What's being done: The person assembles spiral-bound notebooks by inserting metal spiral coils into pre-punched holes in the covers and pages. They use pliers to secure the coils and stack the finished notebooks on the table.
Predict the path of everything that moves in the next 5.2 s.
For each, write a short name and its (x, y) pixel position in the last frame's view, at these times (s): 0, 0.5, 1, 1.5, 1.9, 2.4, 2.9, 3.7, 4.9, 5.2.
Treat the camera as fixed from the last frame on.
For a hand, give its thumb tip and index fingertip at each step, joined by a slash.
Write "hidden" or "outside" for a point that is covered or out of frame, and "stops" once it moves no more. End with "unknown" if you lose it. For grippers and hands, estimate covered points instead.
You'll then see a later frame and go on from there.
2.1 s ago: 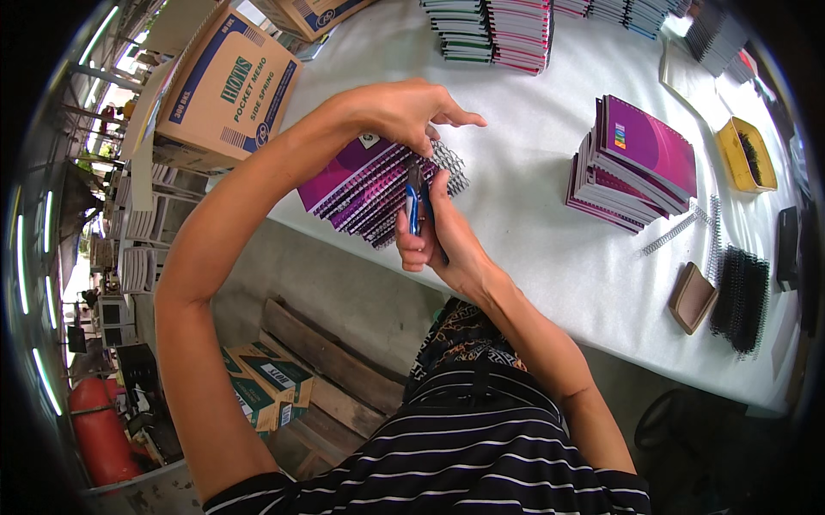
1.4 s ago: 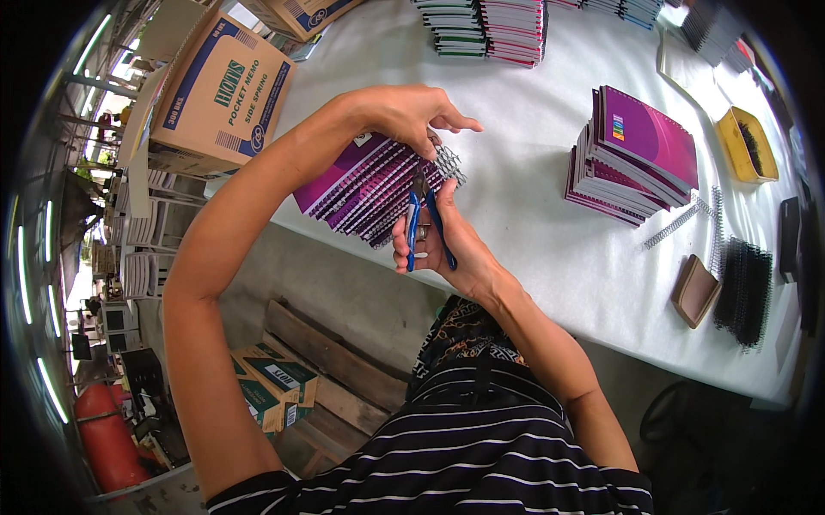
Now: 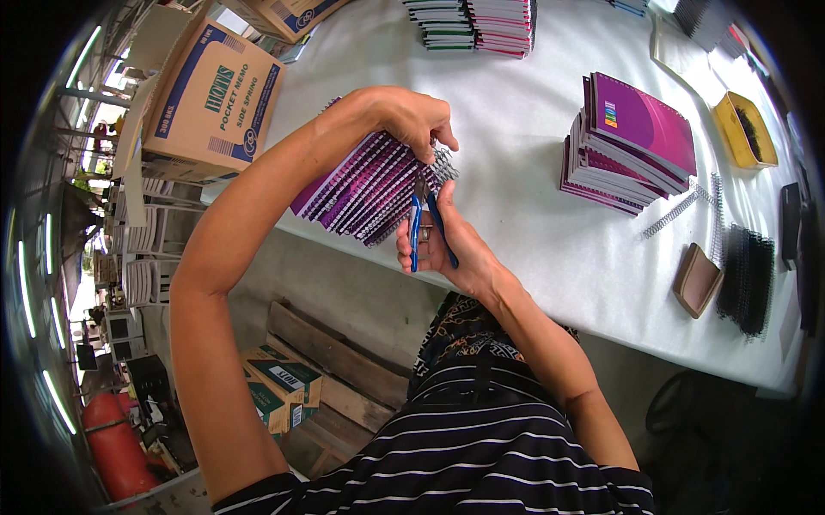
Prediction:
blue-handled pliers: (424, 214) (433, 212) (436, 214) (436, 220) (438, 216) (438, 228) (436, 221) (447, 228) (602, 250) (599, 261)
bunch of coil offcuts: (443, 164) (446, 169) (448, 173) (448, 174) (451, 174) (452, 174) (451, 176) hidden (545, 119) hidden
left hand: (424, 164)/(442, 146) (431, 166)/(446, 153) (432, 166)/(450, 148) (436, 172)/(454, 152) (436, 172)/(452, 153) (435, 172)/(456, 157) (432, 169)/(450, 157) (444, 170)/(452, 160) (537, 129)/(541, 87) unknown
right hand: (452, 178)/(403, 235) (461, 180)/(415, 233) (463, 181)/(420, 234) (460, 187)/(417, 242) (463, 181)/(432, 235) (463, 195)/(421, 249) (459, 184)/(425, 238) (465, 192)/(434, 243) (601, 250)/(587, 267) (597, 256)/(588, 270)

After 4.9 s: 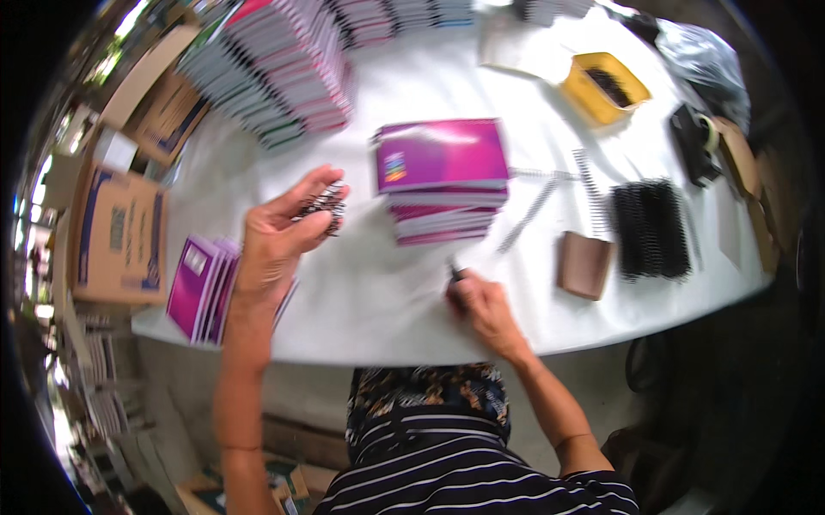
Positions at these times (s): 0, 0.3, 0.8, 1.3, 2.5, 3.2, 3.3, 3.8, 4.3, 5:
blue-handled pliers: (459, 281) (458, 293) (470, 287) (441, 289) (224, 222) (228, 242) (229, 239) (238, 253) (256, 247) (258, 252)
bunch of coil offcuts: (322, 206) (593, 9) hidden hidden hidden hidden hidden hidden hidden hidden
left hand: (327, 213)/(330, 166) (609, 11)/outside (498, 95)/(534, 43) (288, 318)/(219, 336) (229, 258)/(218, 235) (230, 262)/(212, 239) (232, 262)/(213, 238) (237, 269)/(212, 242) (239, 270)/(212, 240) (248, 278)/(208, 242)
right hand: (454, 282)/(453, 300) (449, 291)/(452, 304) (468, 292)/(464, 288) (434, 291)/(454, 292) (239, 205)/(212, 233) (236, 224)/(216, 246) (234, 222)/(219, 241) (245, 236)/(224, 255) (264, 234)/(254, 233) (269, 240)/(261, 241)

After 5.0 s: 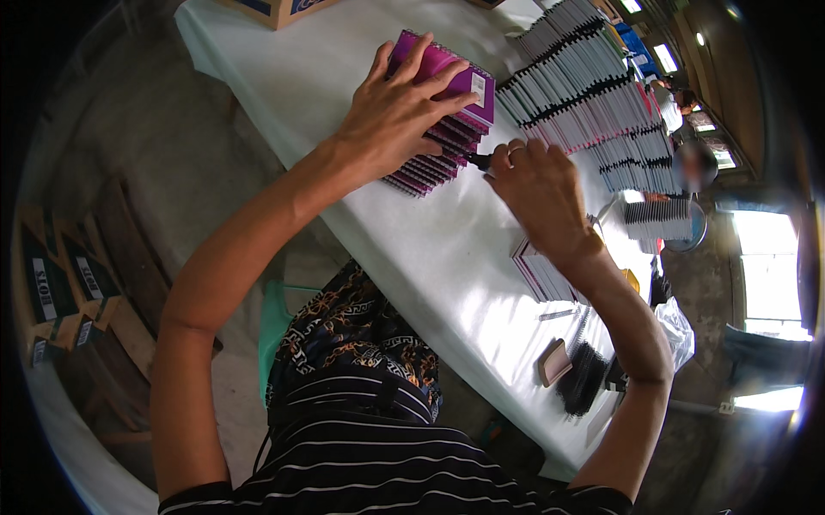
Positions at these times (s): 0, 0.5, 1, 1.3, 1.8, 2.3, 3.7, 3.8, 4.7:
blue-handled pliers: (492, 164) (486, 179) (486, 167) (475, 175) (482, 179) (477, 177) (464, 185) (463, 184) (453, 198)
left hand: (427, 145)/(476, 98) (425, 152)/(479, 96) (425, 160)/(483, 100) (422, 160)/(482, 100) (427, 166)/(487, 106) (423, 165)/(484, 112) (415, 169)/(478, 133) (416, 160)/(479, 132) (419, 159)/(471, 140)
right hand: (517, 177)/(513, 169) (493, 195)/(502, 187) (498, 176)/(494, 168) (493, 195)/(498, 187) (498, 192)/(496, 188) (492, 186)/(484, 183) (474, 199)/(468, 190) (473, 198)/(468, 190) (464, 214)/(463, 207)

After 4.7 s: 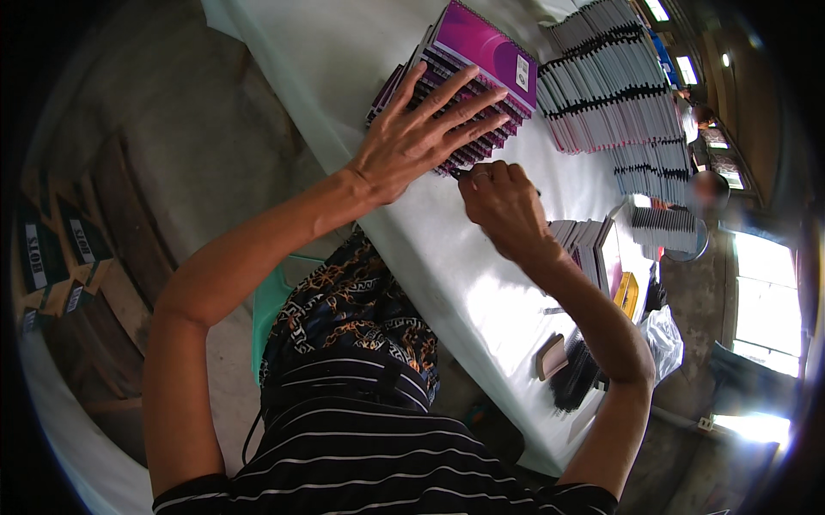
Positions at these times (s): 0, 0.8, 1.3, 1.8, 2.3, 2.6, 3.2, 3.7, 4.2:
blue-handled pliers: (477, 180) (479, 179) (487, 242) (499, 278) stops
stack of spiral-bound purple notebooks: (464, 90) (464, 90) (464, 90) (499, 73) (482, 71) (489, 93) (570, 174) (591, 204) (587, 207)
left hand: (443, 135)/(504, 123) (434, 151)/(498, 129) (445, 188)/(394, 106) (434, 68)/(405, 79) (417, 22)/(428, 69) (468, 48)/(456, 97) (593, 163)/(553, 171) (610, 193)/(577, 194) (579, 174)/(556, 194)
right hand: (484, 198)/(485, 191) (472, 194)/(472, 188) (479, 246)/(494, 235) (520, 11)/(496, 40) (544, 80)/(473, 101) (533, 121)/(459, 131) (575, 190)/(537, 178) (590, 228)/(563, 204) (577, 229)/(551, 209)

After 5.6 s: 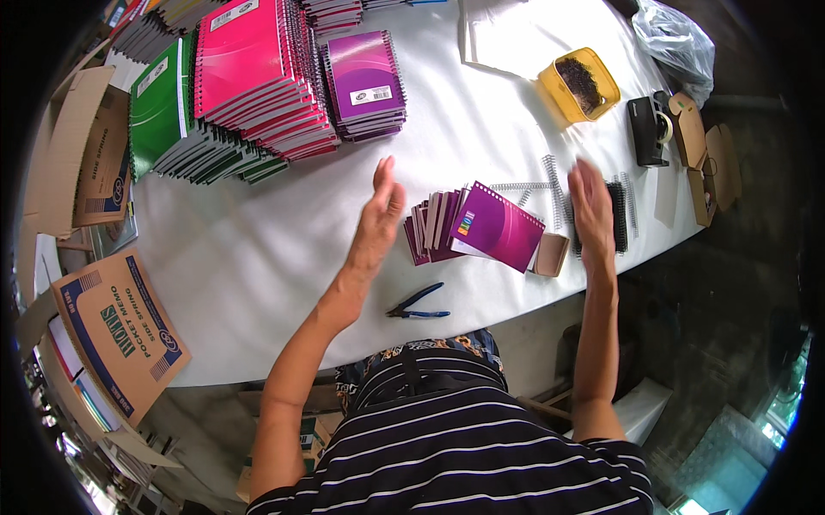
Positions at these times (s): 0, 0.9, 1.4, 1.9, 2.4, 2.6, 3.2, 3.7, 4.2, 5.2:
stack of unbound purple notebooks: (454, 227) (438, 233) (441, 225) (440, 218) (447, 225) (448, 231) (455, 251) stops
single purple punched notebook: (498, 227) (443, 226) (446, 207) (441, 189) (457, 183) (460, 185) (475, 184) (478, 260) (428, 302) (419, 306)
metal spiral coil: hidden hidden (524, 287) (524, 287) (524, 287) (524, 287) (524, 287) (524, 287) (524, 287) (530, 227)
left hand: (400, 186)/(388, 161) (395, 224)/(402, 208) (386, 223)/(389, 193) (387, 217)/(392, 205) (401, 226)/(377, 189) (404, 229)/(381, 191) (397, 231)/(368, 195) (430, 285)/(412, 254) (425, 316)/(371, 285) (458, 302)/(459, 273)
right hand: (560, 165)/(566, 152) (529, 202)/(480, 178) (543, 230)/(525, 197) (532, 215)/(494, 195) (495, 203)/(481, 193) (498, 201)/(486, 195) (513, 196)/(504, 192) (495, 278)/(502, 256) (434, 309)/(442, 295) (518, 202)/(514, 196)

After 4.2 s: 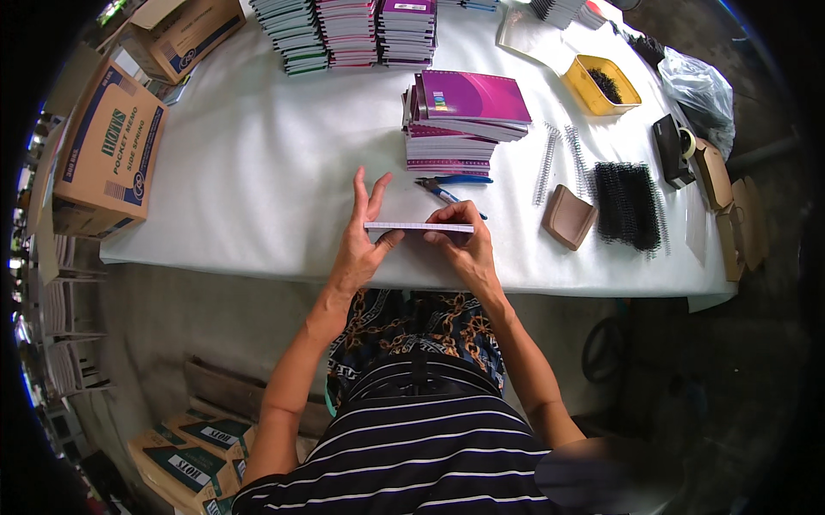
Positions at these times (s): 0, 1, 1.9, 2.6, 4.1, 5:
single purple punched notebook: (419, 228) (406, 221) (407, 223) (408, 249) (414, 225) (438, 228)
metal spiral coil: (545, 165) (551, 149) (487, 210) (512, 265) (494, 232) (491, 239)
brown pad: (569, 216) (569, 216) (569, 216) (556, 212) (487, 219) (490, 215)
left hand: (409, 235)/(357, 167) (456, 234)/(464, 184) (456, 235)/(473, 188) (448, 279)/(482, 241) (427, 233)/(427, 177) (434, 231)/(408, 163)
right hand: (424, 238)/(438, 222) (539, 144)/(536, 142) (480, 226)/(481, 216) (548, 241)/(544, 204) (492, 221)/(462, 206) (491, 220)/(459, 206)

